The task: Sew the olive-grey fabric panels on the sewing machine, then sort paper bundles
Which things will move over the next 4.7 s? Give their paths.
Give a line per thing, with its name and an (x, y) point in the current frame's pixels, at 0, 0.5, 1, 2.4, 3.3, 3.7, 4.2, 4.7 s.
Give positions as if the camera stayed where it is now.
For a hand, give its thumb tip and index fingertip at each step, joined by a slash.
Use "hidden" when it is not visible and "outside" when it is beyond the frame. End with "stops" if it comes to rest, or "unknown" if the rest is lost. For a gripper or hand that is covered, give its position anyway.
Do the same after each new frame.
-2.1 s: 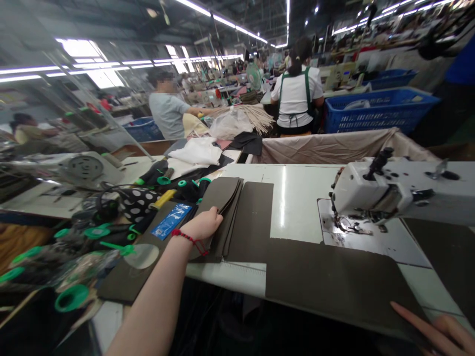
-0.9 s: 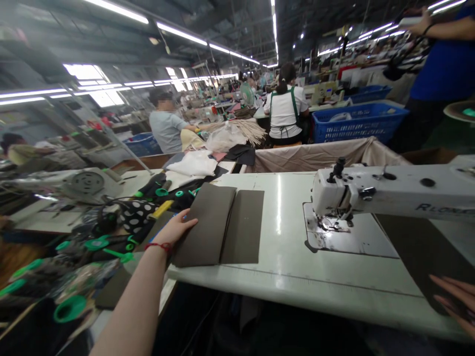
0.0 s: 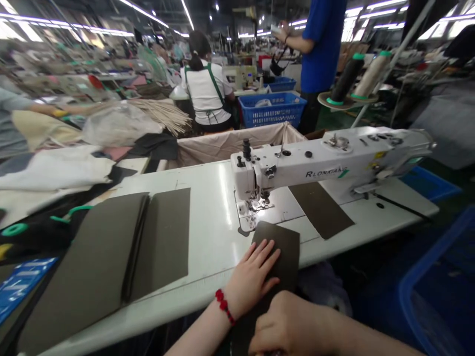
olive-grey fabric panel: (273, 277) (240, 286) (245, 272) (242, 254) (232, 215) (228, 202) (223, 189) (223, 187)
small dark thread snips: (294, 242) (257, 229) (261, 232) stops
left hand: (276, 280)/(280, 249) (234, 261)/(236, 237) (241, 246)/(242, 225) (240, 244)/(240, 224) (240, 245)/(242, 225) (241, 244)/(242, 223) (246, 233)/(245, 213) (245, 229)/(244, 209)
right hand: outside/(258, 355) (264, 231)/(253, 215) stops

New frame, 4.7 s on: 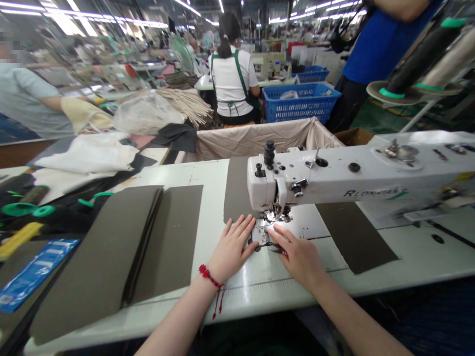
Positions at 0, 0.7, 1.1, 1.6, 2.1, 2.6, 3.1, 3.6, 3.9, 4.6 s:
olive-grey fabric panel: (237, 189) (237, 187) (239, 188) (232, 197) (229, 296) (248, 282) (250, 285) (260, 289) (259, 290) (250, 280)
small dark thread snips: (276, 249) (276, 247) (276, 247) (274, 262) (271, 282) (346, 312) (348, 323) (343, 316) (321, 311) (321, 309)
left hand: (257, 243)/(258, 220) (257, 243)/(253, 216) (258, 243)/(251, 216) (263, 248)/(249, 220) outside (223, 308)/(240, 287) (309, 308)/(315, 303) (314, 310)/(318, 317) (316, 313)/(319, 320) (247, 334)/(254, 300)
right hand: (283, 249)/(270, 230) (282, 248)/(271, 229) (283, 250)/(272, 230) (285, 249)/(275, 233) (274, 284)/(259, 263) (339, 310)/(324, 288) (341, 319)/(329, 304) (340, 319)/(335, 314) (325, 317)/(326, 320) (318, 310)/(307, 287)

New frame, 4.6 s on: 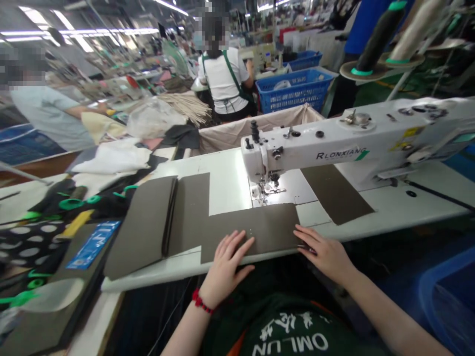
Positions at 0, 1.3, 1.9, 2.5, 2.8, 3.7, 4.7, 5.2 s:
olive-grey fabric panel: (251, 231) hidden (132, 227) stops
olive-grey fabric panel: (336, 193) (336, 193) (307, 238) (255, 260) (254, 252) (255, 237) (255, 237) (251, 222)
small dark thread snips: (305, 247) (345, 223) (301, 216) (267, 211) stops
right hand: (303, 248)/(295, 234) (331, 226)/(332, 204) (308, 287)/(289, 272) (267, 214)/(259, 204) (272, 208)/(262, 197) stops

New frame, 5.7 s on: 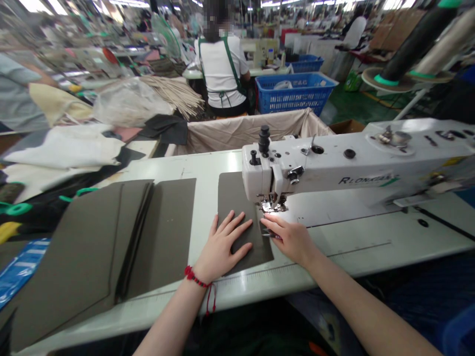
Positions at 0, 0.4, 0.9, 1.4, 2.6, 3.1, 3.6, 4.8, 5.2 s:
olive-grey fabric panel: (242, 222) (237, 205) (232, 186) (232, 183) hidden hidden (274, 301) (265, 249) (264, 251)
small dark thread snips: (269, 234) (270, 235) (270, 234) (269, 233) hidden hidden (392, 292) (381, 300) (368, 293)
left hand: (249, 244)/(252, 221) (250, 247)/(254, 223) (253, 240)/(254, 217) (252, 233)/(252, 210) unknown

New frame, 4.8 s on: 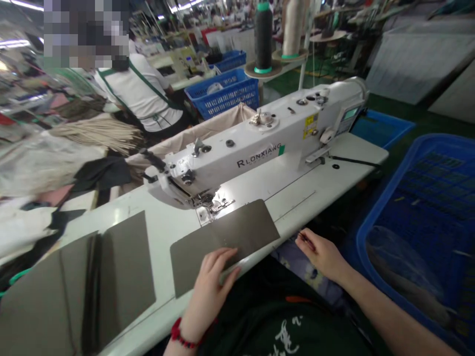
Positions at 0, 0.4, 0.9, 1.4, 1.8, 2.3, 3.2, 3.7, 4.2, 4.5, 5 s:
olive-grey fabric panel: (223, 245) (219, 247) (232, 264) outside (32, 335) (37, 332) stops
olive-grey fabric panel: (126, 272) (126, 272) (126, 272) (126, 272) (126, 272) (174, 273) (180, 273) (172, 289) outside outside outside
small dark thread snips: (306, 240) (295, 240) (311, 205) (243, 254) (223, 275) (247, 266) (263, 252) (228, 285) (243, 349) outside outside
left hand: (234, 270)/(236, 252) (267, 246)/(271, 233) (164, 307)/(166, 293) unknown
right hand: (298, 241)/(300, 244) (288, 243)/(285, 234) (292, 214)/(301, 223) (229, 264)/(233, 265) (211, 285)/(221, 286) (235, 271)/(241, 275) (252, 256)/(255, 261) (222, 296)/(216, 283) outside/(236, 350) outside outside

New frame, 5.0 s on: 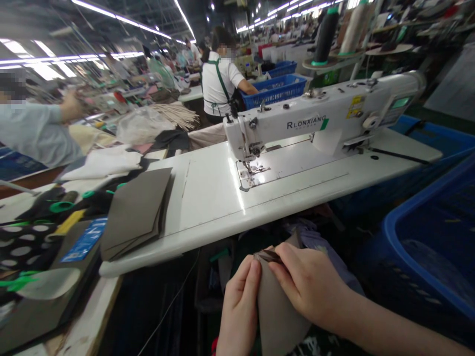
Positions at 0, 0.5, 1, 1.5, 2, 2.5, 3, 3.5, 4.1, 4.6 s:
olive-grey fabric panel: (279, 305) (276, 290) (273, 286) (273, 289) stops
small dark thread snips: (269, 256) (270, 252) (267, 261) (267, 266) (267, 271) (267, 272) (266, 274) (267, 273) (270, 269) (272, 270)
left hand: (260, 266)/(269, 259) (261, 261)/(259, 263) (259, 266)/(258, 269) (258, 273)/(257, 276) (258, 277)/(258, 281) (263, 278)/(263, 283) (260, 279)/(260, 281) (262, 280)/(263, 283) (261, 278)/(262, 281) (260, 277)/(262, 273)
right hand: (275, 265)/(275, 265) (271, 262)/(272, 265) (269, 272)/(272, 277) (268, 278)/(271, 283) (270, 282)/(269, 284) (271, 280)/(273, 286) (272, 283)/(276, 290) (272, 282)/(275, 290) (275, 277)/(279, 286) (277, 278)/(281, 285)

